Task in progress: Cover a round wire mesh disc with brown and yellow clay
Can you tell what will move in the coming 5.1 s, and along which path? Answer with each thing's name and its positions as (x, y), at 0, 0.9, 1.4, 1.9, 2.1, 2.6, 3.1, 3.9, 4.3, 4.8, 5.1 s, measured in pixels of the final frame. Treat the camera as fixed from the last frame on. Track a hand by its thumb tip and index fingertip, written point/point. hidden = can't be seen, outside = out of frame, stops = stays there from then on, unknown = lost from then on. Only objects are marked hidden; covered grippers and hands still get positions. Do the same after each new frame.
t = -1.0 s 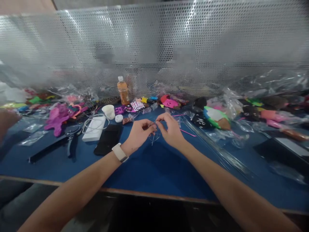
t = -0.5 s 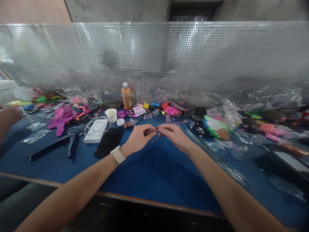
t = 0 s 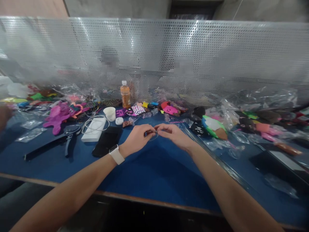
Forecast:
left hand: (155, 134)/(156, 136) (154, 131)/(155, 128) (151, 128)/(154, 126) (152, 124)/(152, 129) (153, 128)/(153, 129) (151, 125)/(154, 127) (152, 127)/(153, 127) (155, 127)/(153, 130) (154, 127)/(152, 131) (155, 129)/(155, 127) (154, 129)/(155, 130)
right hand: (157, 133)/(158, 135) (157, 128)/(159, 131) (156, 129)/(158, 124) (154, 128)/(158, 128) (154, 130)/(155, 130) (152, 131)/(153, 131) (153, 130)/(153, 131) (154, 131)/(153, 132) (153, 133)/(152, 134) (156, 128)/(157, 124) (156, 128)/(155, 125)

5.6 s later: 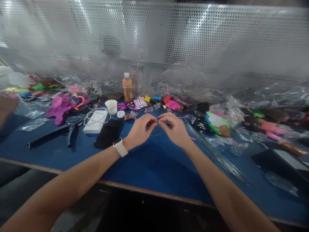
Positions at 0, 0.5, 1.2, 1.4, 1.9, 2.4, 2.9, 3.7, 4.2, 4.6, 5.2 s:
left hand: (156, 123)/(157, 124) (157, 125)/(158, 127) (156, 125)/(156, 127) (155, 126)/(156, 127) (155, 123)/(156, 124) (155, 124)/(155, 127) (156, 124)/(156, 126) (157, 123)/(154, 129) (157, 124)/(155, 128) (155, 123)/(155, 126) (155, 124)/(155, 118)

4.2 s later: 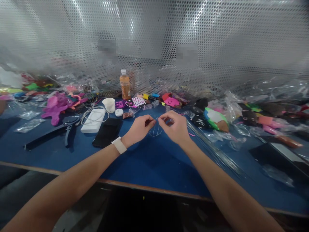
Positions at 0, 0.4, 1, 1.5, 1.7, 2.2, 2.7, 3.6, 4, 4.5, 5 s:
left hand: (156, 121)/(154, 126) (154, 121)/(154, 124) (154, 121)/(154, 115) (156, 122)/(155, 120) (156, 122)/(155, 120) (160, 128)/(157, 125) (155, 119)/(154, 118) (155, 120)/(155, 119) (155, 121)/(154, 119) stops
right hand: (159, 120)/(159, 122) (160, 118)/(159, 120) (159, 118)/(157, 120) (160, 121)/(160, 124) (160, 121)/(160, 124) (161, 126)/(161, 129) (156, 119)/(159, 118) (158, 120)/(158, 120) (157, 120)/(158, 122) (156, 122)/(156, 123) (157, 120)/(158, 121)

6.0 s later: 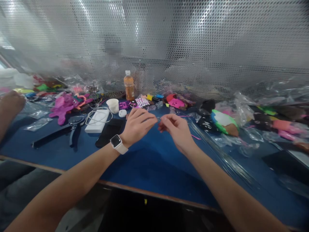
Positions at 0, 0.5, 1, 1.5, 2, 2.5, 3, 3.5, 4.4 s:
left hand: (155, 122)/(157, 123) (156, 116)/(153, 106) (160, 123)/(157, 125) (160, 123)/(157, 126) (160, 124)/(160, 127) (161, 124)/(159, 129) (160, 126)/(162, 121) (157, 121)/(155, 115) (157, 122)/(158, 117)
right hand: (162, 118)/(162, 120) (162, 120)/(163, 120) (160, 126)/(159, 126) (160, 127)/(160, 127) (160, 127)/(161, 127) (160, 127)/(162, 128) (165, 125)/(165, 124) (162, 122)/(163, 123) (162, 122)/(166, 122)

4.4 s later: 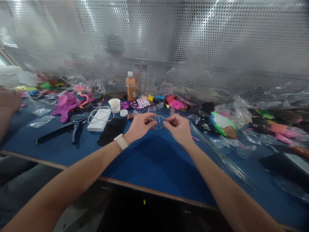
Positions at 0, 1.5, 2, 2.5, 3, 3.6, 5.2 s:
round wire mesh disc: (158, 122) (157, 124) (158, 124) (159, 137) stops
left hand: (157, 122)/(158, 117) (158, 128)/(157, 119) (156, 126)/(155, 127) (156, 137)/(156, 134) (162, 135)/(166, 133) (144, 118)/(149, 110) (165, 132)/(169, 131)
right hand: (163, 122)/(166, 122) (159, 123)/(162, 125) (158, 124)/(160, 127) (163, 140)/(160, 129) (168, 116)/(167, 118) (149, 117)/(152, 108) (137, 117)/(136, 111)

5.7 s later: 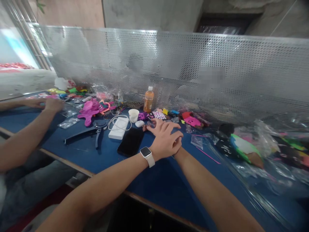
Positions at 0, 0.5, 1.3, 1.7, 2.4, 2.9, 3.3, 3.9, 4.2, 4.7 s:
small bag of brown clay: hidden hidden (179, 142) (178, 143) (179, 141) (179, 138) (178, 136) stops
left hand: (179, 138)/(182, 137) (175, 132)/(176, 127) (183, 150)/(181, 140) (177, 148)/(181, 141) (177, 142)/(183, 138) (179, 144)/(181, 133) (175, 138)/(180, 132) (177, 139)/(176, 138) stops

